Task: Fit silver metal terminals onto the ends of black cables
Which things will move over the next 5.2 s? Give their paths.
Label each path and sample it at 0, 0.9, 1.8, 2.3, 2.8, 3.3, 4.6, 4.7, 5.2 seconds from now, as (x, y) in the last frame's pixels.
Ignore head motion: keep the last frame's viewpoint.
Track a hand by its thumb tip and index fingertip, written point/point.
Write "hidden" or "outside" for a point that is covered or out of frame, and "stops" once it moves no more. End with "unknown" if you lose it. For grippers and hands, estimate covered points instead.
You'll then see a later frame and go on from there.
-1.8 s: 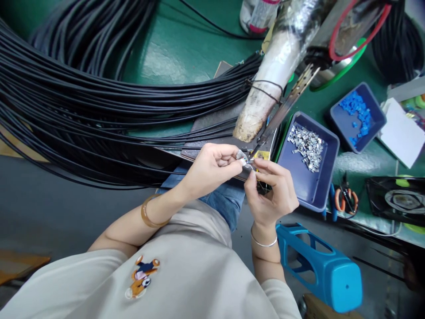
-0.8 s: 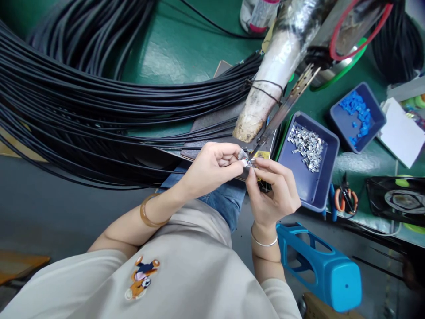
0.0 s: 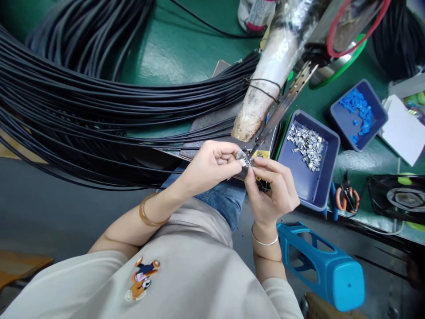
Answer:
black cable: (224, 157) (225, 157) (225, 157) (224, 161) (223, 172) stops
silver metal terminal: (248, 161) (249, 162) (249, 162) (248, 166) (249, 177) (248, 176) (249, 174) (249, 174) (246, 176)
thin solder wire: (250, 166) (251, 166) (250, 166) (250, 171) (267, 173) (260, 166) (258, 178) (256, 178) (251, 183)
left hand: (242, 167)/(239, 171) (246, 165)/(242, 171) (245, 165)/(242, 171) (242, 170)/(239, 175) (242, 177)/(237, 183) (240, 176)/(242, 181) (240, 179)/(238, 185) (240, 179)/(237, 185) (236, 178)/(238, 182)
right hand: (250, 169)/(251, 171) (251, 168)/(250, 170) (248, 169)/(249, 171) (249, 173)/(250, 176) (269, 172)/(273, 174) (256, 170)/(260, 175) (260, 181)/(255, 173) (256, 181)/(251, 173) (250, 189)/(246, 175)

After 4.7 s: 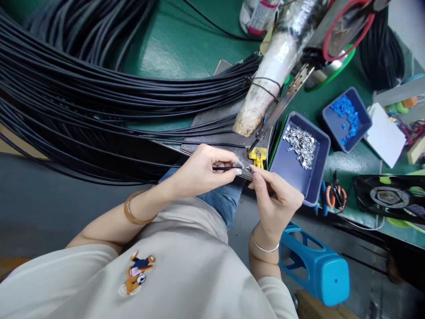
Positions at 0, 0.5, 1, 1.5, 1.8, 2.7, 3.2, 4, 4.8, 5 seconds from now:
black cable: (223, 167) (223, 168) (223, 168) (224, 172) (223, 174) (225, 162) (225, 158) stops
silver metal terminal: (248, 168) (245, 170) (244, 168) (248, 173) (247, 174) (250, 161) (249, 157) stops
left hand: (239, 172)/(236, 179) (235, 171)/(237, 176) (235, 171)/(238, 176) (238, 175)/(240, 179) (239, 177)/(237, 182) (243, 165)/(238, 168) (245, 160)/(243, 164) (245, 160)/(240, 163) stops
right hand: (255, 175)/(250, 167) (248, 182)/(245, 169) (247, 175)/(244, 169) (258, 170)/(258, 172) (251, 172)/(249, 178) (254, 175)/(259, 173) (251, 172)/(256, 176) stops

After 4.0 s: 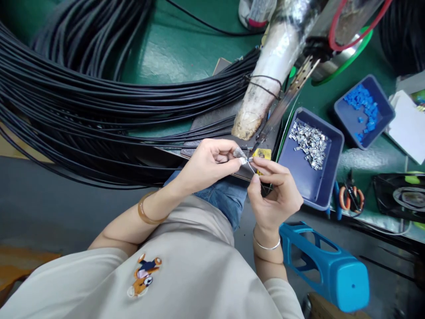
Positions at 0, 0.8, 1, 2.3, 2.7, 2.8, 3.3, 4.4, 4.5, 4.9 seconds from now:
black cable: (224, 160) (224, 160) (224, 161) (224, 159) (224, 159) (223, 161) (222, 167) stops
left hand: (247, 164)/(241, 167) (247, 164)/(239, 168) (248, 162)/(240, 168) (244, 163)/(240, 167) (245, 162)/(240, 167) (244, 163)/(239, 168) (238, 165)/(245, 164) (237, 162)/(247, 159) stops

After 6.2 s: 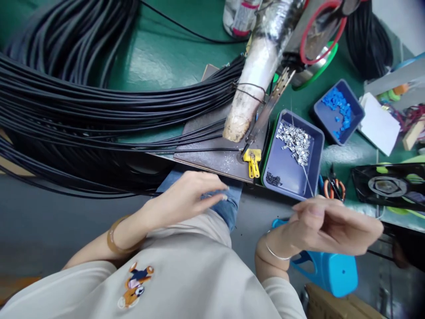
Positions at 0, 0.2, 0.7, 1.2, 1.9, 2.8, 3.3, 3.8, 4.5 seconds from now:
black cable: (216, 150) (217, 150) (219, 182) (208, 167) (216, 175) (213, 180) (212, 178) stops
silver metal terminal: hidden hidden hidden hidden (247, 169) (287, 187) (245, 173) (243, 175) (249, 170)
thin solder wire: (282, 167) (289, 167) (286, 148) (286, 160) (251, 172) (280, 189) (249, 178) (250, 180) (240, 181)
left hand: (222, 194)/(226, 193) (210, 154)/(212, 152) (226, 188)/(227, 187) (229, 172)/(224, 170) (234, 179)/(233, 177) (237, 189)/(234, 197) (234, 180)/(229, 183) (233, 174)/(231, 180) (232, 176)/(230, 185)

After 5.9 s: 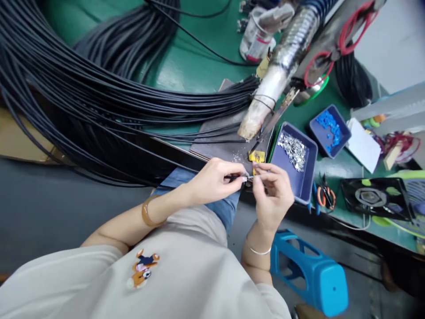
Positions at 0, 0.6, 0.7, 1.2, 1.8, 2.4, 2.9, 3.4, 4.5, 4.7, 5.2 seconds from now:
black cable: (230, 177) (226, 165) (226, 165) (228, 166) (228, 163) (230, 158) (231, 154) (232, 152) (232, 153) stops
silver metal terminal: (250, 178) (250, 165) (251, 165) (261, 175) (250, 170) (249, 160) (249, 157) (251, 155) stops
thin solder wire: (254, 176) (250, 170) (248, 172) (261, 180) (252, 177) (252, 167) (251, 165) (252, 161) stops
left hand: (242, 177)/(240, 184) (244, 170)/(242, 173) (244, 170)/(242, 173) (247, 172)/(241, 177) (244, 170)/(238, 173) (245, 163)/(240, 169) (246, 160)/(238, 166) (247, 155)/(243, 162) (245, 156)/(242, 164) stops
right hand: (259, 175)/(259, 176) (250, 173)/(251, 168) (248, 174)/(249, 168) (264, 181)/(266, 180) (254, 178)/(256, 180) (251, 172)/(253, 173) (249, 169)/(251, 171) (250, 165)/(250, 167) stops

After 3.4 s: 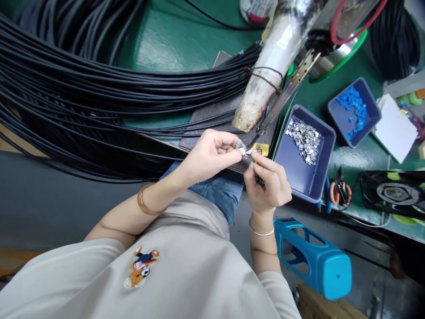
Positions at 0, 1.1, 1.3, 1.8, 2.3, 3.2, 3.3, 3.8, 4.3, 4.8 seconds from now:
black cable: (226, 149) (226, 151) (225, 152) (224, 154) (221, 161) (220, 170) (220, 170) (219, 167) (219, 172) (219, 172)
silver metal terminal: (249, 152) (249, 151) (248, 151) (248, 151) (247, 161) (242, 171) (241, 171) (248, 165) (246, 171) (249, 178)
thin solder wire: (251, 159) (252, 157) (250, 156) (250, 158) (253, 160) (244, 172) (244, 172) (279, 168) (248, 174) (300, 159)
left hand: (245, 153)/(240, 161) (242, 154)/(239, 163) (242, 153)/(239, 163) (241, 155)/(237, 164) (238, 166)/(236, 169) (236, 173)/(233, 178) (235, 173)/(230, 178) (239, 169)/(235, 174) (239, 174)/(235, 178) (240, 183)/(235, 186)
right hand: (248, 164)/(248, 167) (250, 161)/(252, 165) (249, 161)/(251, 163) (249, 162)/(250, 166) (254, 163)/(258, 167) (247, 174)/(243, 173) (245, 172)/(242, 174) (282, 175)/(280, 176) (248, 175)/(247, 173) (286, 167)/(285, 167)

